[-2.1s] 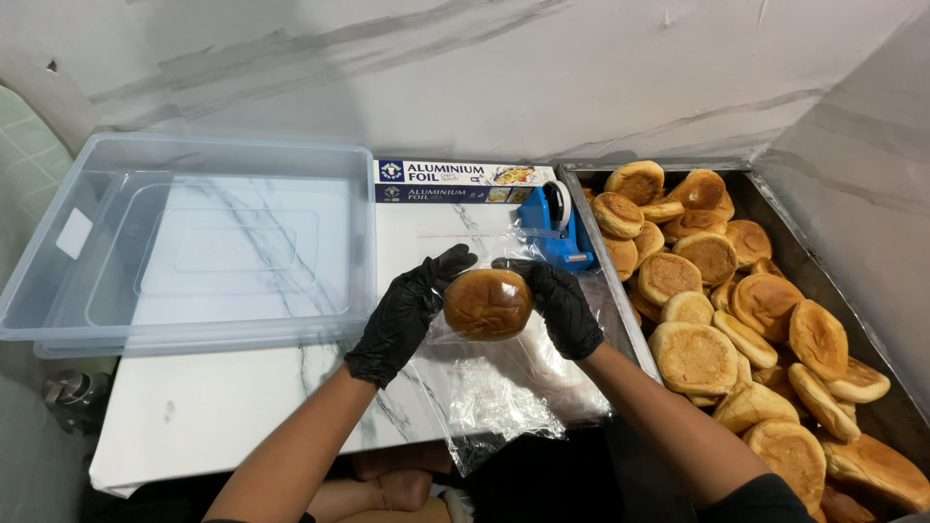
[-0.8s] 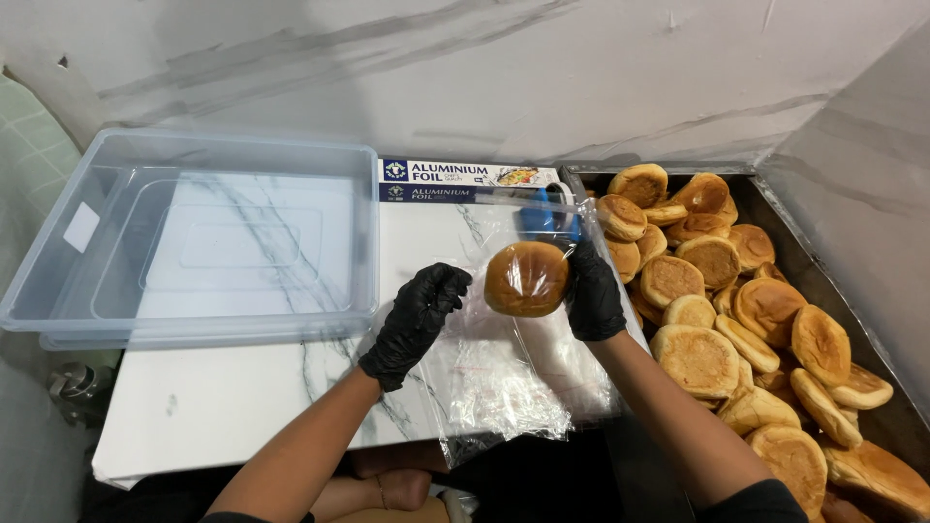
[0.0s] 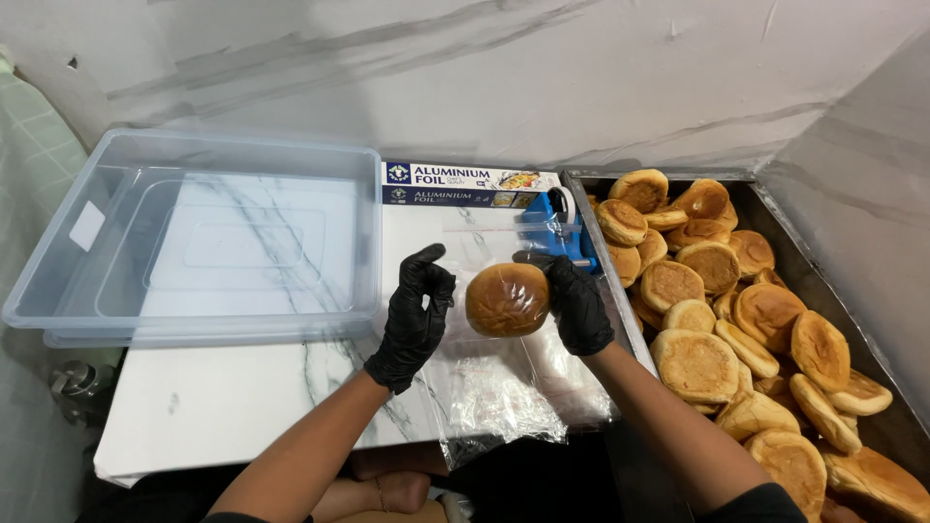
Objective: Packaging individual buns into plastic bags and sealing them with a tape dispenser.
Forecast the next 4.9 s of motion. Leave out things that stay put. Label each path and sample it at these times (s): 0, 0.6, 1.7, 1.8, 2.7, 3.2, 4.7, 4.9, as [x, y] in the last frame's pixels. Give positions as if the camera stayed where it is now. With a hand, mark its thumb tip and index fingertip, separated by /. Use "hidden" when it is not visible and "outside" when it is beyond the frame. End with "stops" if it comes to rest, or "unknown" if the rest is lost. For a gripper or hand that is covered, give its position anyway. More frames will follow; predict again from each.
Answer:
bun wrapped in a clear bag: [506, 299] [519, 291] [524, 284] [526, 284] [501, 298] [497, 294] [496, 296] [418, 206]
left hand: [449, 280]/[442, 252] [481, 292]/[487, 257] [474, 296]/[476, 280] [472, 294]/[473, 278] [495, 320]/[490, 295] [492, 317]/[488, 291] [483, 306]/[482, 276] [405, 217]/[396, 181]
right hand: [552, 251]/[524, 258] [555, 249]/[525, 256] [552, 248]/[520, 258] [550, 249]/[518, 259] [537, 256]/[520, 246] [544, 250]/[544, 246] [594, 232]/[571, 237] [593, 228]/[556, 238]

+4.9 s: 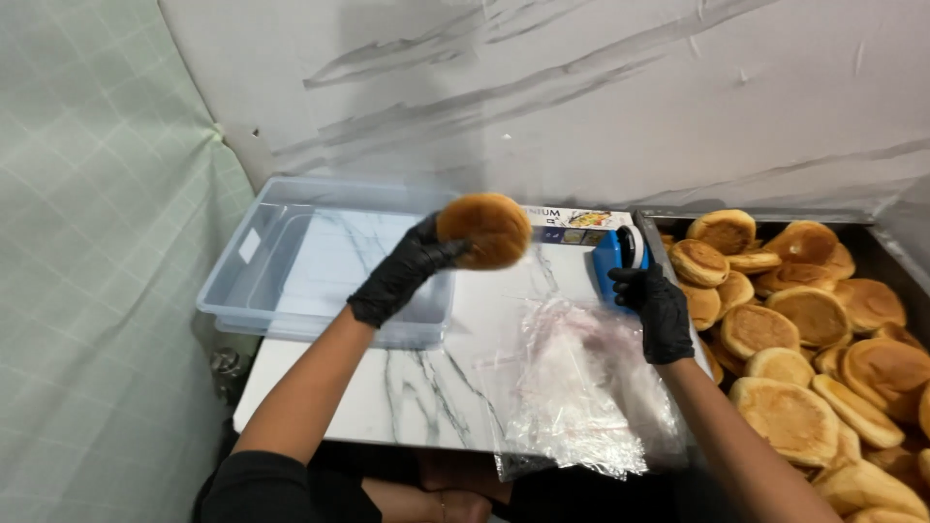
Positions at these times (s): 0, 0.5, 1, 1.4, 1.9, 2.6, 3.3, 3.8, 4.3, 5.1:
bun wrapped in a clear bag: [484, 231] [419, 199] [424, 203] [427, 204] stops
clear plastic bag: hidden hidden hidden hidden [574, 362] [567, 348] [572, 271] [546, 256] [548, 262] [550, 296]
left hand: [471, 238]/[467, 210] [419, 204]/[407, 194] [379, 171]/[367, 177] [428, 217]/[410, 217] [549, 312]/[567, 279] [544, 312]/[536, 262] [552, 311]/[554, 289] [522, 277]/[525, 269] [516, 274]/[508, 265] [540, 290]/[492, 242]
right hand: [655, 258]/[618, 268] [652, 256]/[614, 269] [634, 261]/[598, 277] [631, 263]/[597, 279] [573, 319]/[568, 300] [565, 315]/[560, 291] [609, 265]/[615, 271] [603, 278]/[604, 275] [615, 271]/[613, 273] [601, 277]/[594, 261]

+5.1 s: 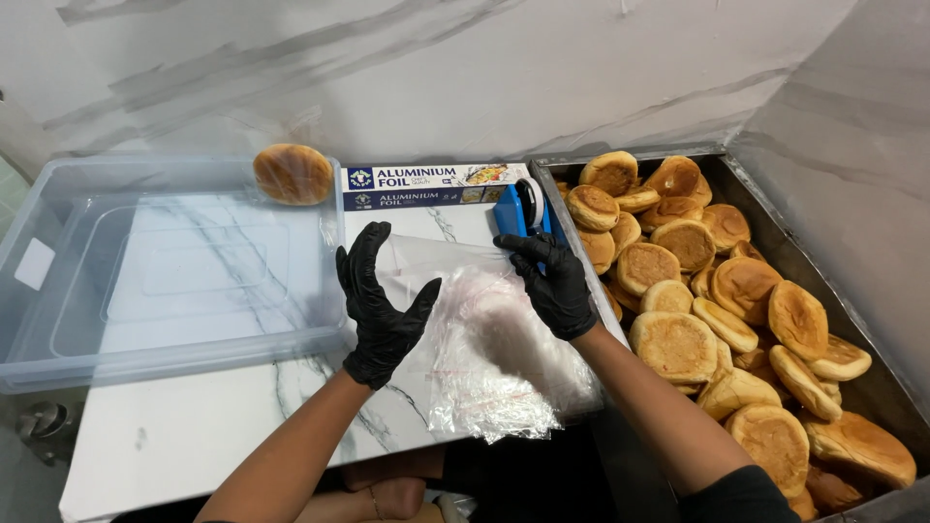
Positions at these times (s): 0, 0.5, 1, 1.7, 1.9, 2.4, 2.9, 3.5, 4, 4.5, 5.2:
clear plastic bag: [458, 291] [456, 294] [465, 305] [479, 249] [485, 243] [476, 299] [465, 331] [480, 334] [471, 334] [474, 331] [478, 329]
golden round bun: [673, 347] [673, 347] [673, 347] [673, 347] [673, 347] [673, 347] [673, 347] [673, 347] [669, 356] [692, 279] [704, 282]
left hand: [444, 279]/[379, 230] [441, 282]/[414, 252] [415, 267]/[417, 265] [397, 257]/[388, 222] [435, 275]/[415, 238] [418, 269]/[427, 257] [448, 288]/[455, 284] [453, 307]/[456, 303] [446, 302]/[449, 301] stops
right hand: [508, 251]/[499, 235] [508, 254]/[504, 238] [518, 253]/[512, 246] [563, 221]/[553, 236] [560, 217]/[551, 229] [576, 216]/[524, 224] [484, 305]/[476, 288] [545, 250]/[540, 239] [641, 346]/[629, 321] [698, 279]/[715, 291] [679, 295]/[724, 252]

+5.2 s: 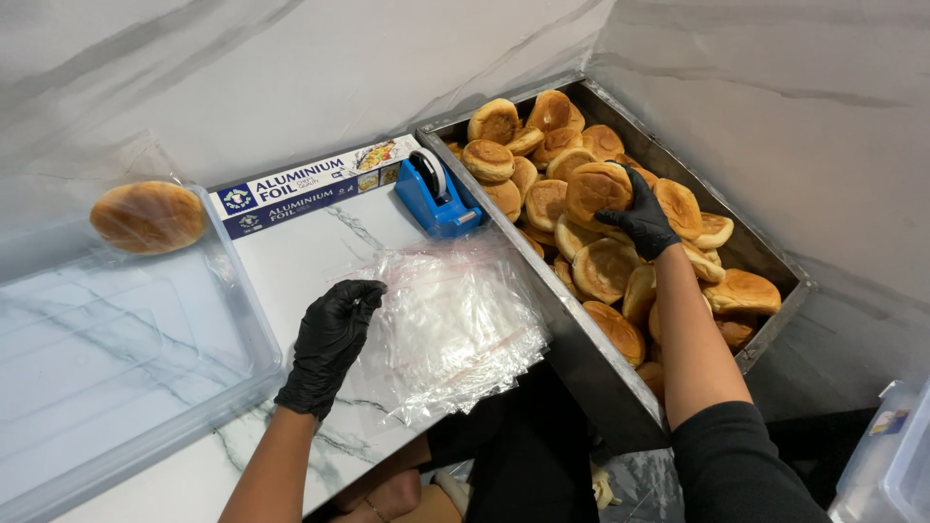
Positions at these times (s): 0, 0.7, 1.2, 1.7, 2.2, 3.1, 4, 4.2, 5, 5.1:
clear plastic bag: [418, 308] [411, 309] [409, 309] [400, 308] [402, 299] [403, 320] [384, 252] [372, 255] [372, 243] [371, 240]
golden round bun: [599, 196] [437, 187] [394, 236] [379, 247] [382, 252] [396, 327] [391, 245] [378, 257] [363, 255] [360, 253]
left hand: [377, 291]/[379, 289] [368, 282]/[370, 282] [391, 286]/[396, 286] [369, 280]/[373, 283] [356, 275]/[360, 283] [358, 277]/[352, 282] [363, 275]/[354, 253] [355, 272]/[339, 240] [331, 260]/[324, 231] [345, 265]/[325, 233]
right hand: [583, 215]/[607, 165] [430, 187]/[449, 140] [399, 235]/[397, 185] [399, 245]/[386, 193] [404, 266]/[382, 220] [404, 326]/[384, 294] [397, 246]/[398, 209] [394, 266]/[386, 217] [397, 262]/[381, 205] [394, 255]/[382, 195]

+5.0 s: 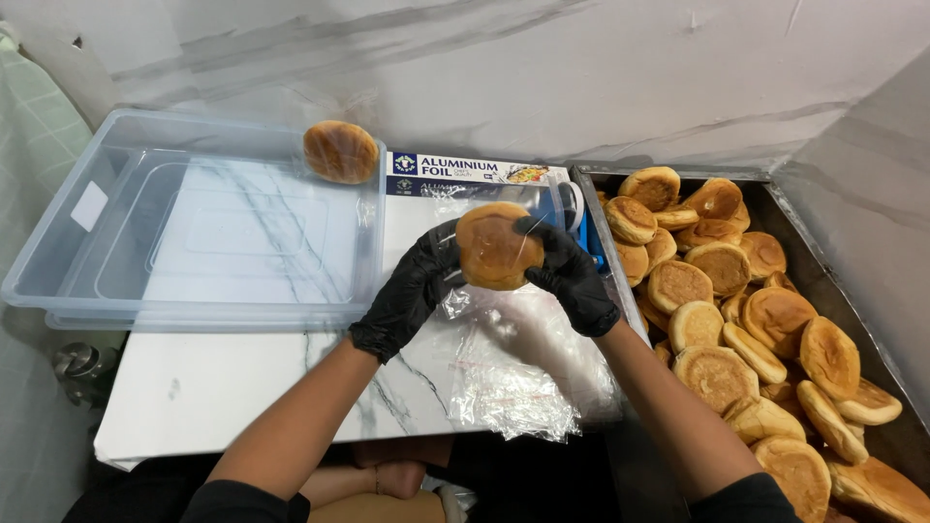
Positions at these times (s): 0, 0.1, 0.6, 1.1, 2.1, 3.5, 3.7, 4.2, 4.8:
clear plastic bag: [501, 244] [501, 241] [502, 241] [508, 244] [518, 247] [507, 266] [511, 264] [501, 256] [505, 257]
golden round bun: [500, 245] [498, 243] [490, 244] [496, 248] [506, 246] [482, 268] stops
left hand: [463, 242]/[467, 217] [471, 252]/[466, 219] [473, 253]/[470, 224] [477, 254]/[472, 226] [474, 253]/[476, 223] [493, 270]/[475, 222] [491, 267]/[478, 230] [474, 248]/[469, 235] [482, 262]/[476, 236]
right hand: [514, 271]/[523, 216] [514, 263]/[529, 208] [508, 267]/[535, 218] [559, 230]/[534, 236] [505, 239]/[502, 241] [509, 284]/[508, 263] [509, 283]/[503, 271] [522, 260]/[522, 239] [537, 259]/[535, 235]

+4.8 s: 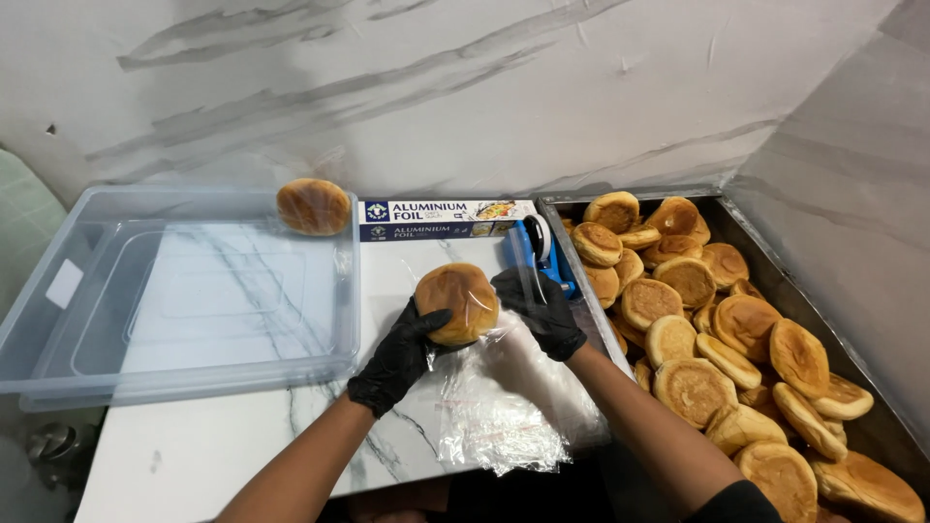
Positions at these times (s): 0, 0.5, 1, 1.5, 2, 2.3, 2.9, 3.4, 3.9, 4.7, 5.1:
clear plastic bag: [477, 296] [474, 293] [470, 297] [453, 276] [444, 263] [450, 263] [445, 258] [459, 272] [458, 271] [479, 290] [475, 289]
golden round bun: [456, 304] [453, 300] [449, 301] [432, 287] [428, 282] [435, 284] [436, 283] [447, 294] [450, 295] [477, 311] [474, 308]
left hand: [453, 305]/[446, 279] [461, 310]/[452, 276] [459, 306]/[452, 284] [433, 287]/[430, 270] [433, 287]/[429, 270] [434, 291]/[431, 272] [433, 293]/[427, 272] [448, 305]/[438, 282] [447, 302]/[442, 281] [449, 294]/[448, 270] [441, 291]/[450, 269]
right hand: [508, 294]/[505, 271] [508, 297]/[500, 288] [491, 302]/[483, 279] [554, 289]/[505, 258] [512, 275]/[509, 269] [510, 271]/[516, 256] [512, 272]/[492, 268] [494, 285]/[483, 265] [463, 319]/[472, 278] [501, 279]/[495, 262] [497, 275]/[492, 264]

